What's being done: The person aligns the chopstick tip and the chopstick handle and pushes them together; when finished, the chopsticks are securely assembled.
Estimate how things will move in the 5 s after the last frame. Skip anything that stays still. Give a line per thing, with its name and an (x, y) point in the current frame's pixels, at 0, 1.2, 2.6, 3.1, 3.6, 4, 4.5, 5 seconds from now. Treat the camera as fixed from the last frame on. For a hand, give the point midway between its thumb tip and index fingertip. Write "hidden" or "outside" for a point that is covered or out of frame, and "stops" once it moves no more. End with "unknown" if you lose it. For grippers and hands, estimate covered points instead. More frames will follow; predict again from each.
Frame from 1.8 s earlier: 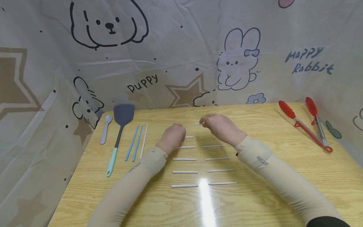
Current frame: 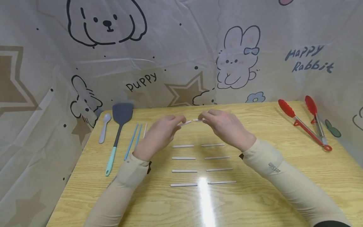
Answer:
white chopstick handle: (182, 124) (183, 124) (185, 125) (185, 126) (182, 130) (181, 129) (160, 140) (153, 146)
white chopstick tip: (201, 120) (198, 122) (197, 124) (197, 125) (193, 127) (192, 120) (170, 118) (157, 127)
left hand: (182, 125) (182, 126) (182, 127) (180, 129) (187, 130) (183, 129) (167, 128) (156, 134)
right hand: (201, 121) (200, 124) (200, 125) (200, 126) (196, 127) (196, 122) (207, 137) (213, 145)

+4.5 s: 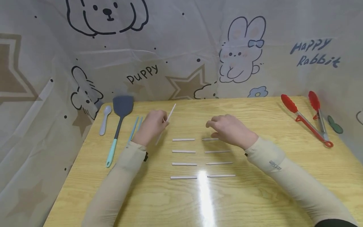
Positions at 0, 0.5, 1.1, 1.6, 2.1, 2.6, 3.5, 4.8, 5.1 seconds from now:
white chopstick handle: (161, 134) (153, 140) (149, 141) (148, 143) (149, 140) stops
white chopstick tip: (171, 112) (158, 120) (154, 122) (151, 123) stops
white chopstick handle: (183, 139) (183, 139) (183, 139) (183, 139) (183, 139) (183, 139) (187, 139) (184, 122) (185, 122)
white chopstick tip: (212, 139) (212, 139) (211, 138) (212, 139) (213, 131) (211, 127) (209, 121) (202, 122) (202, 122)
left hand: (168, 122) (157, 127) (153, 127) (152, 127) (159, 123) (185, 136) (186, 138) (185, 123) (185, 123)
right hand: (208, 132) (214, 140) (213, 140) (214, 137) (215, 132) (213, 128) (210, 122) (204, 123) (204, 122)

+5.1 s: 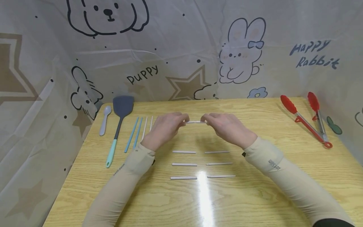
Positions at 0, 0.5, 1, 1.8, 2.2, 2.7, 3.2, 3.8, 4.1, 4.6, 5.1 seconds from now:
white chopstick handle: (185, 122) (186, 123) (188, 122) (188, 123) (188, 124) (186, 125) (186, 130) (170, 126) (160, 140) (156, 142) (156, 143)
white chopstick tip: (202, 122) (203, 121) (202, 123) (202, 122) (201, 123) (199, 125) (197, 128) (180, 113) (168, 119) (159, 122) (158, 124)
left hand: (186, 123) (188, 123) (187, 124) (186, 125) (187, 126) (186, 127) (191, 128) (173, 124) (164, 129) (158, 127) (158, 129)
right hand: (204, 123) (205, 123) (204, 123) (203, 123) (203, 124) (201, 126) (199, 127) (204, 132) (208, 143) (215, 152) (217, 151)

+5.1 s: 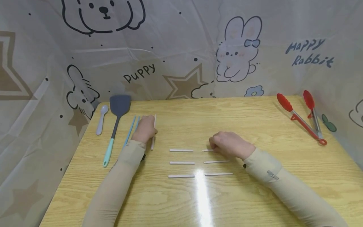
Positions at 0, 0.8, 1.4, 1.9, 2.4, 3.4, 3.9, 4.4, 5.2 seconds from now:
white chopstick handle: (181, 151) (181, 151) (185, 151) (184, 148) (182, 134) (184, 126) (183, 126) (184, 126) (187, 126)
white chopstick tip: (212, 150) (213, 146) (208, 128) (205, 123) (205, 121) (202, 124) stops
left hand: (155, 128) (159, 128) (183, 147) (181, 145) (180, 133) (182, 127) stops
right hand: (214, 149) (216, 145) (209, 128) (207, 124) (206, 123) (204, 126) stops

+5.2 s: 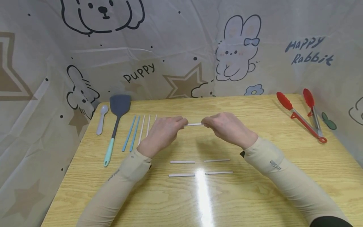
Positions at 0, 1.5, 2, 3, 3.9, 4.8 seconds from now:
white chopstick handle: (187, 125) (187, 130) (178, 124) (159, 138) (159, 142) (159, 142)
white chopstick tip: (201, 124) (199, 126) (193, 114) (165, 119) (163, 121) (162, 121)
left hand: (183, 126) (190, 130) (181, 125) (161, 128) (160, 128) (165, 127)
right hand: (204, 125) (203, 125) (200, 126) (209, 154) (214, 160) (213, 155)

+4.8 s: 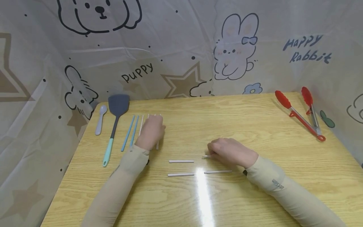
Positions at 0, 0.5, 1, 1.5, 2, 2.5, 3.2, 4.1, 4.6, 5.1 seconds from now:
white chopstick handle: (181, 161) (181, 161) (184, 162) (183, 158) (181, 135) (182, 126) (184, 126) stops
white chopstick tip: (210, 156) (209, 144) (209, 137) (209, 136) (208, 129) (204, 124) (201, 124) stops
left hand: (164, 127) (177, 138) (183, 157) (179, 155) (179, 136) (181, 126) (184, 127) (184, 127) (183, 127) (180, 127)
right hand: (212, 154) (211, 143) (209, 137) (209, 136) (208, 130) (204, 125) stops

